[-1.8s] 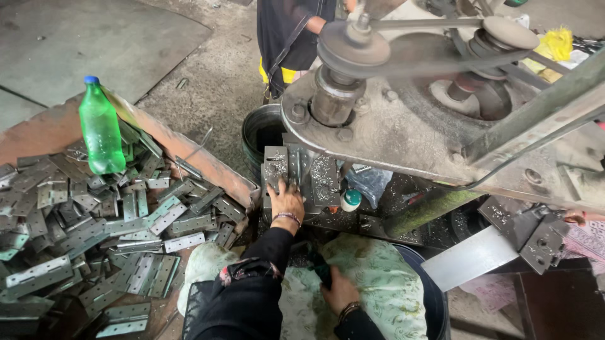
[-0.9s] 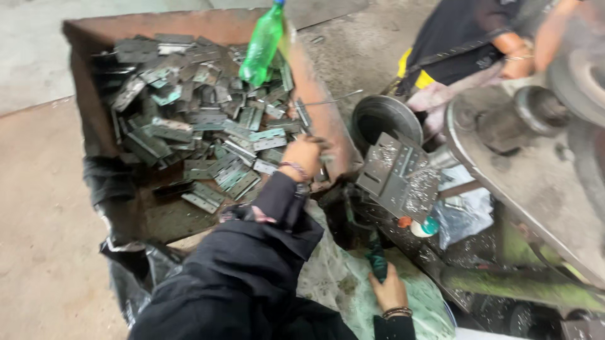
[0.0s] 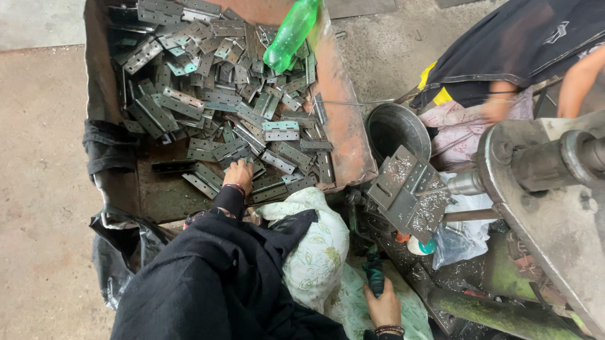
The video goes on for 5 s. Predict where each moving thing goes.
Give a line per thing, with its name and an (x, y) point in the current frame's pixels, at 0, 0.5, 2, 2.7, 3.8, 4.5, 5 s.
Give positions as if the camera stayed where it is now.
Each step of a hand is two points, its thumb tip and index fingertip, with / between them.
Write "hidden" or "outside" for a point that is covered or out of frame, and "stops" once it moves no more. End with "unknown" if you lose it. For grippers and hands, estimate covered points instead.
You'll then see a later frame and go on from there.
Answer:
steel hinge: (241, 159) (233, 150) (397, 200) (401, 194) (407, 185) stops
drill lever with dark green grip: (374, 276) (372, 275) (359, 275) (353, 277) (364, 274) (360, 273) (359, 276)
left hand: (246, 177)/(248, 167) (230, 164)/(233, 154) (389, 218)/(388, 209) (395, 209)/(394, 200) (391, 211)/(389, 201) (390, 212)/(387, 201) (392, 209)/(391, 197)
right hand: (365, 286)/(381, 278) (361, 287)/(377, 279) (346, 288)/(365, 282) (343, 286)/(363, 278) (353, 287)/(370, 279) stops

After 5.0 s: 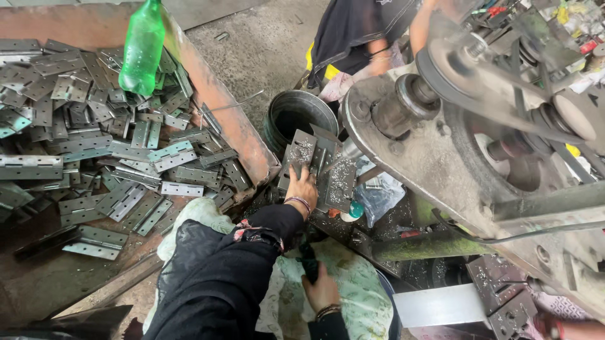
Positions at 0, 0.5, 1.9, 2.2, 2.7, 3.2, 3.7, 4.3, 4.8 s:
steel hinge: (320, 162) (318, 158) (323, 151) (322, 158) (309, 194) (321, 193) (319, 187) (316, 178) (317, 169)
left hand: (314, 190)/(310, 179) (313, 190)/(310, 178) (317, 180)/(314, 172) (315, 186)/(313, 178) (308, 212)/(307, 203) (321, 198)/(319, 188) (306, 185)/(307, 174) (315, 196)/(311, 189) (314, 194)/(312, 186)
right hand: (303, 276)/(319, 260) (300, 279)/(316, 263) (296, 277)/(311, 263) (305, 277)/(320, 262) (309, 274)/(324, 258) (331, 239)/(341, 227) (323, 214)/(329, 203) (307, 276)/(323, 255) (307, 279)/(322, 259)

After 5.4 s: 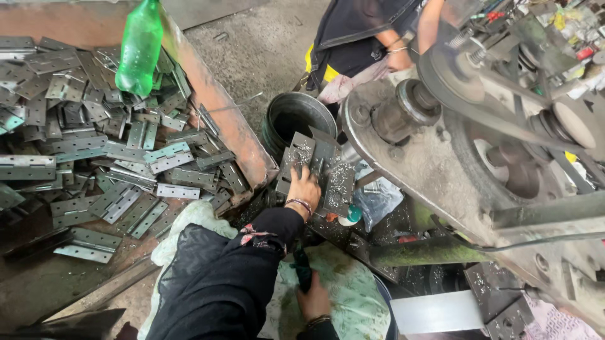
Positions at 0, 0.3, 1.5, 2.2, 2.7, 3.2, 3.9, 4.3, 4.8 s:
steel hinge: (318, 168) (322, 159) (323, 158) (324, 151) stops
steel hinge: hidden hidden hidden hidden (158, 201) (137, 192) (295, 161) (309, 183) (313, 179)
drill lever with dark green grip: (302, 270) (301, 270) (308, 265) (317, 257) (317, 256) (316, 256) (312, 261) (312, 258) (303, 261)
left hand: (315, 190)/(311, 183) (318, 181)/(315, 174) (317, 192)/(314, 184) (288, 169)/(288, 158) (160, 218)/(156, 204) (158, 211)/(147, 192) (296, 171)/(293, 153) (310, 206)/(307, 190) (313, 200)/(311, 191)
right hand: (298, 284)/(314, 263) (296, 282)/(311, 265) (303, 280)/(318, 265) (312, 272)/(325, 260) (313, 268)/(326, 253) (314, 270)/(326, 257) (306, 274)/(321, 260) (306, 271)/(320, 256) (297, 277)/(312, 264)

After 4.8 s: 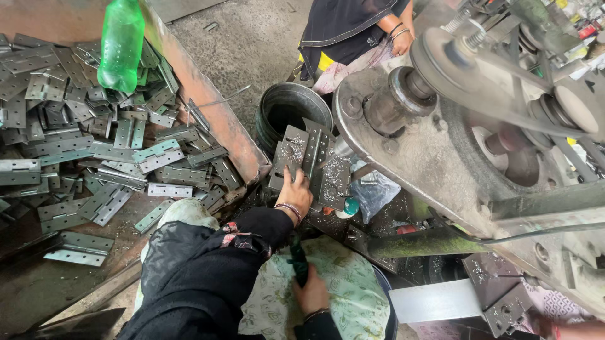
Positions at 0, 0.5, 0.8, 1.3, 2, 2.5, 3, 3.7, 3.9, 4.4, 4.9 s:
steel hinge: (307, 179) (307, 175) (308, 167) (312, 157) (316, 158) (308, 173) (304, 191) (312, 190) (308, 190) (313, 182) (312, 186)
left hand: (307, 201)/(305, 192) (309, 195)/(307, 186) (311, 192)/(307, 182) (309, 183)/(308, 174) (311, 181)/(308, 173) (302, 199)/(300, 192) (305, 214)/(304, 202) (296, 181)/(298, 173) (298, 201)/(298, 191) (311, 201)/(307, 192) (310, 209)/(306, 201)
right hand: (295, 279)/(310, 265) (299, 281)/(314, 265) (288, 282)/(305, 268) (289, 284)/(308, 268) (291, 279)/(308, 265) (299, 273)/(314, 258) (299, 277)/(315, 260) (321, 215)/(327, 201) (308, 217)/(311, 198) (299, 277)/(314, 252) (301, 279)/(316, 251)

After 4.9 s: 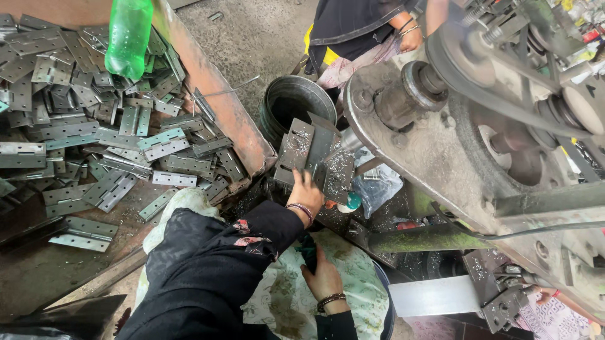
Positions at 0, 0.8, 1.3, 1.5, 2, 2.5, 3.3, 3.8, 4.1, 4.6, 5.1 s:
steel hinge: (317, 177) (318, 161) (318, 155) (322, 149) (320, 147) (319, 149) (320, 140) stops
steel hinge: hidden hidden hidden hidden hidden hidden hidden (183, 197) (182, 191) (165, 173) (304, 153)
drill lever with dark green grip: (308, 254) (307, 254) (299, 257) (307, 254) (304, 254) (298, 255) (301, 254) (319, 246) (317, 246) (314, 244) (311, 246)
left hand: (315, 199)/(311, 192) (312, 187)/(310, 180) (315, 181)/(313, 173) (315, 174)/(313, 167) (313, 180)/(311, 170) (314, 184)/(309, 174) (322, 172)/(319, 159) (176, 194)/(178, 186) (176, 201)/(175, 190) (165, 181)/(161, 163) (307, 164)/(310, 149)
right hand: (303, 268)/(319, 242) (302, 271)/(317, 249) (295, 268)/(312, 249) (302, 272)/(317, 253) (298, 265)/(314, 248) (290, 267)/(307, 252) (297, 264)/(312, 250) (312, 257)/(325, 241) (313, 256)/(326, 240) (309, 257)/(323, 240) (305, 259)/(322, 242)

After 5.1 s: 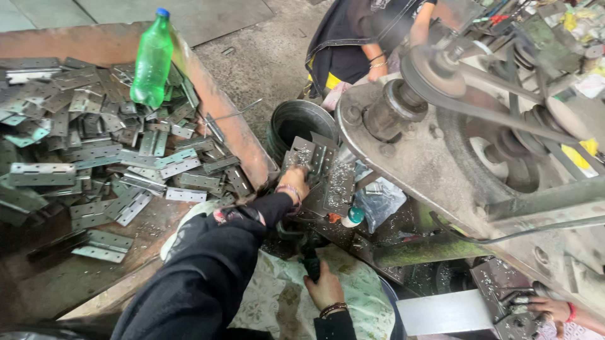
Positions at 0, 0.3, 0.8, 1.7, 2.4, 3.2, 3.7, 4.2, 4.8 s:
steel hinge: (302, 172) (308, 189) (309, 185) (315, 174) (311, 166) (315, 163) (313, 170) (317, 163) (306, 195)
drill lever with dark green grip: (311, 263) (311, 263) (299, 273) (299, 270) (298, 269) (298, 273) (307, 265) (311, 259) (312, 263)
left hand: (305, 183)/(308, 168) (311, 211)/(306, 195) (311, 205)/(309, 198) (311, 196)/(310, 189) (309, 192)/(308, 184) (312, 188)/(311, 180) (304, 210)/(303, 202) (313, 184)/(310, 176) (305, 220)/(305, 211)
right hand: (305, 277)/(322, 260) (305, 277)/(321, 259) (294, 285)/(311, 267) (292, 283)/(307, 268) (291, 283)/(307, 268) (293, 283)/(309, 269) (301, 279)/(315, 265) (306, 275)/(322, 259) (307, 277)/(323, 261)

